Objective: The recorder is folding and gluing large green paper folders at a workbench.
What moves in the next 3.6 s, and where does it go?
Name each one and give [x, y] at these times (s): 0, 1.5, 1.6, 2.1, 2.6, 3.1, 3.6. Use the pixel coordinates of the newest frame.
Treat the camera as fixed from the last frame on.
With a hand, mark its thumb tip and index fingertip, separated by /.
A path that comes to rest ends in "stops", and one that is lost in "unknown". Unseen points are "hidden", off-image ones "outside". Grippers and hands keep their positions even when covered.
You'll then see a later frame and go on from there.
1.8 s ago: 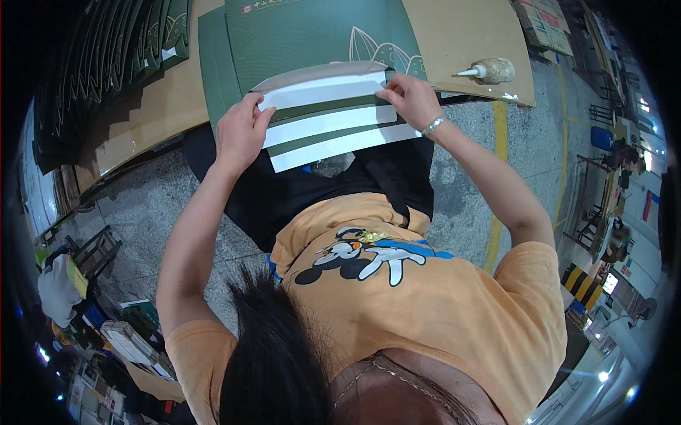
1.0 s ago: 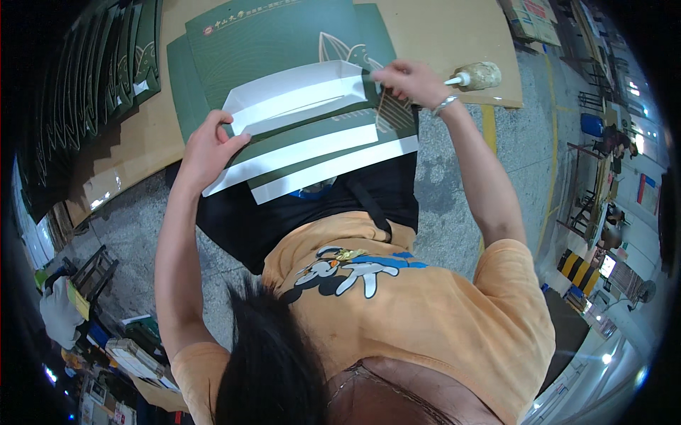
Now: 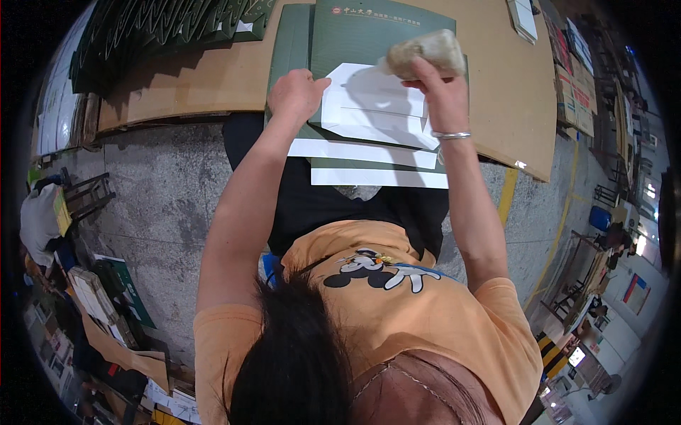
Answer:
glue squeeze bottle: [424, 55] [393, 74] [389, 75] [373, 81] [373, 83] [379, 89] [388, 100]
right hand: [416, 64]/[421, 49] [382, 75]/[391, 66] [379, 77]/[386, 71] [358, 87]/[369, 78] [360, 89]/[372, 78] [365, 97]/[378, 85] [376, 105]/[385, 95]

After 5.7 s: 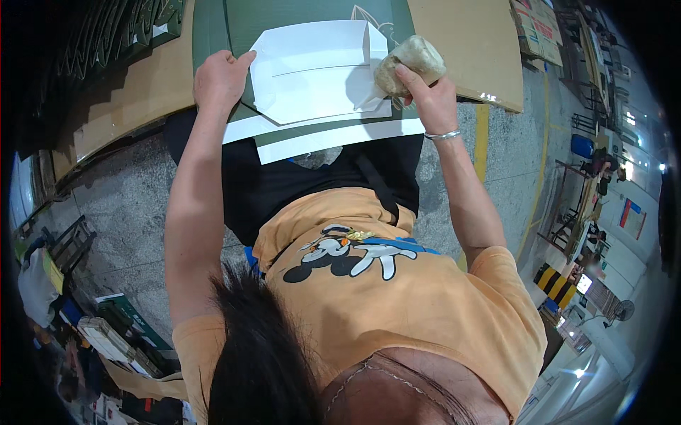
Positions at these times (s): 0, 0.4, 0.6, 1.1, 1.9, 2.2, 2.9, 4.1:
glue squeeze bottle: [409, 67] [424, 71] [433, 71] [446, 66] [457, 48] [442, 27] [441, 11] [481, 70]
left hand: [253, 55]/[232, 75] [252, 54]/[229, 76] [252, 56]/[230, 75] [252, 56]/[230, 77] [251, 54]/[227, 76] [251, 54]/[229, 77] [252, 56]/[232, 74] [243, 69]/[253, 59]
right hand: [396, 71]/[403, 63] [416, 70]/[418, 71] [428, 68]/[427, 69] [439, 62]/[439, 65] [455, 43]/[455, 41] [433, 21]/[438, 24] [432, 5]/[439, 7] [391, 64]/[389, 53]

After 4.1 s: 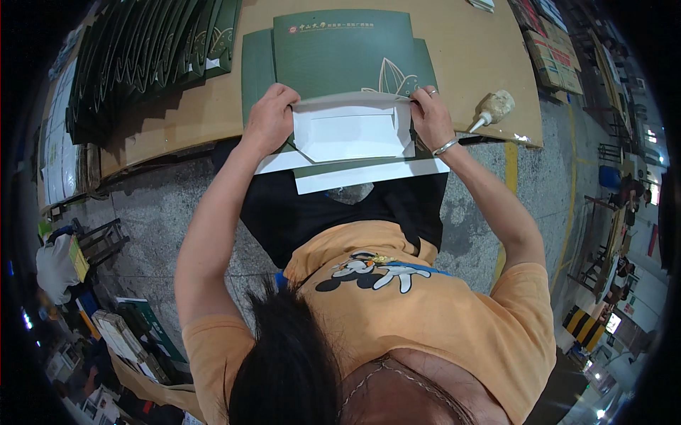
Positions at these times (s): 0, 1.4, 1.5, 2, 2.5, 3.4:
green paper folder: [346, 74] [355, 82] [360, 78] [348, 59] [352, 45] [268, 12]
left hand: [285, 108]/[294, 100] [319, 141]/[319, 132] [330, 137]/[327, 132] [338, 124]/[335, 116] [298, 51]/[283, 37] [216, 68]/[218, 52]
right hand: [415, 107]/[413, 97] [399, 140]/[412, 122] [410, 138]/[434, 109] [414, 105]/[432, 79] [423, 68]/[434, 44] [303, 29]/[328, 3]

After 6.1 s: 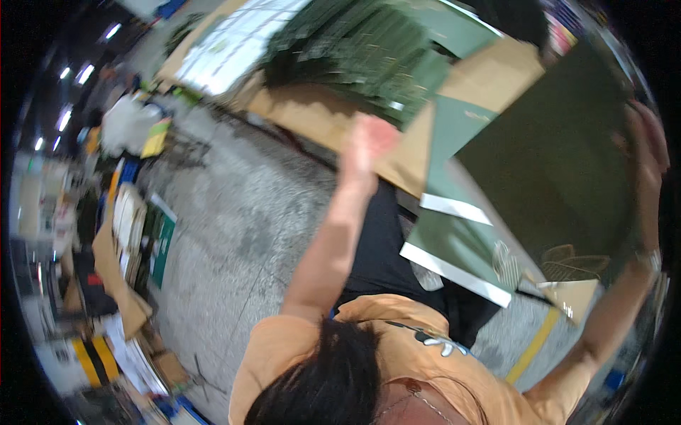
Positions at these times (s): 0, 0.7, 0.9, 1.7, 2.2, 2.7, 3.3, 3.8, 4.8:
green paper folder: [553, 175] [469, 221] [450, 236] [469, 231] [478, 229] [476, 220] [459, 235] [459, 234] [467, 228]
left hand: [362, 124]/[379, 127] [456, 214]/[413, 148] [458, 204]/[422, 148] [467, 181]/[447, 159] [469, 178]/[455, 165] [457, 182]/[445, 174] [426, 212]/[419, 211] [419, 232]/[405, 225] [416, 237]/[407, 243]
right hand: [595, 107]/[584, 92] [474, 138]/[471, 146] [455, 130]/[459, 141] [470, 138]/[472, 143] [469, 145]/[469, 148] [469, 143]/[480, 132] [463, 152]/[474, 140] [462, 153]/[472, 142] [461, 145]/[473, 134]

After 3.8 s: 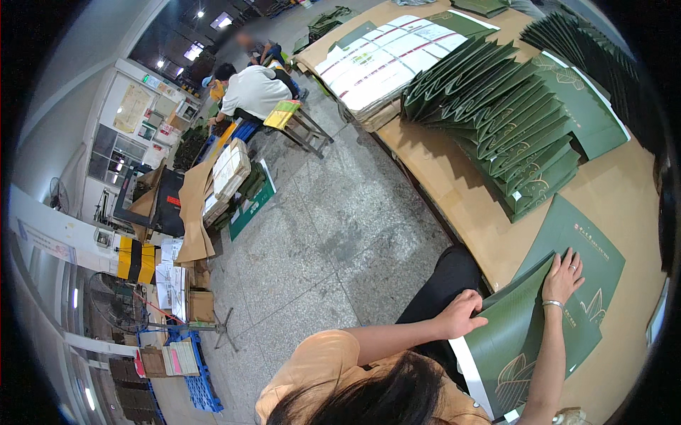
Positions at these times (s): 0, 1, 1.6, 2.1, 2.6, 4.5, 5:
green paper folder: [516, 335] [527, 331] [526, 332] [534, 338] [534, 338] hidden [536, 326]
left hand: [484, 320]/[476, 308] [479, 323]/[469, 323] [499, 310]/[499, 289] [550, 289]/[552, 260] [564, 292]/[566, 256] unknown
right hand: [557, 259]/[570, 250] [560, 250]/[575, 243] [561, 249]/[575, 243] [578, 258]/[586, 252] [605, 318]/[601, 332] [594, 350]/[598, 345] [585, 299]/[603, 300]

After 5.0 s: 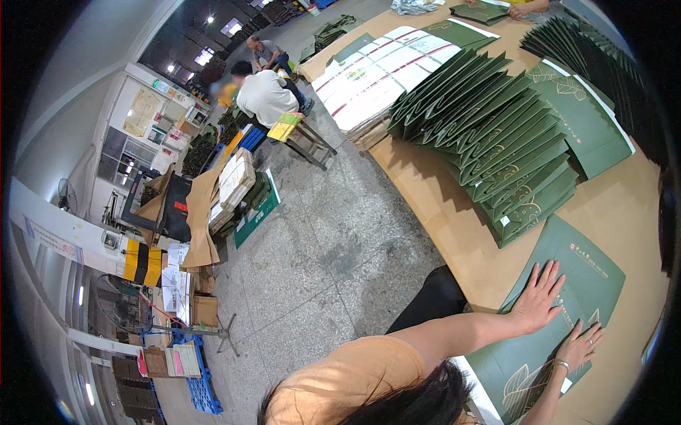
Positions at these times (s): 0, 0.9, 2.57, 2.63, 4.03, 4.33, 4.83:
right hand: [582, 324]/[600, 325] [583, 320]/[601, 323] [585, 335]/[601, 340] [585, 334]/[601, 339] unknown

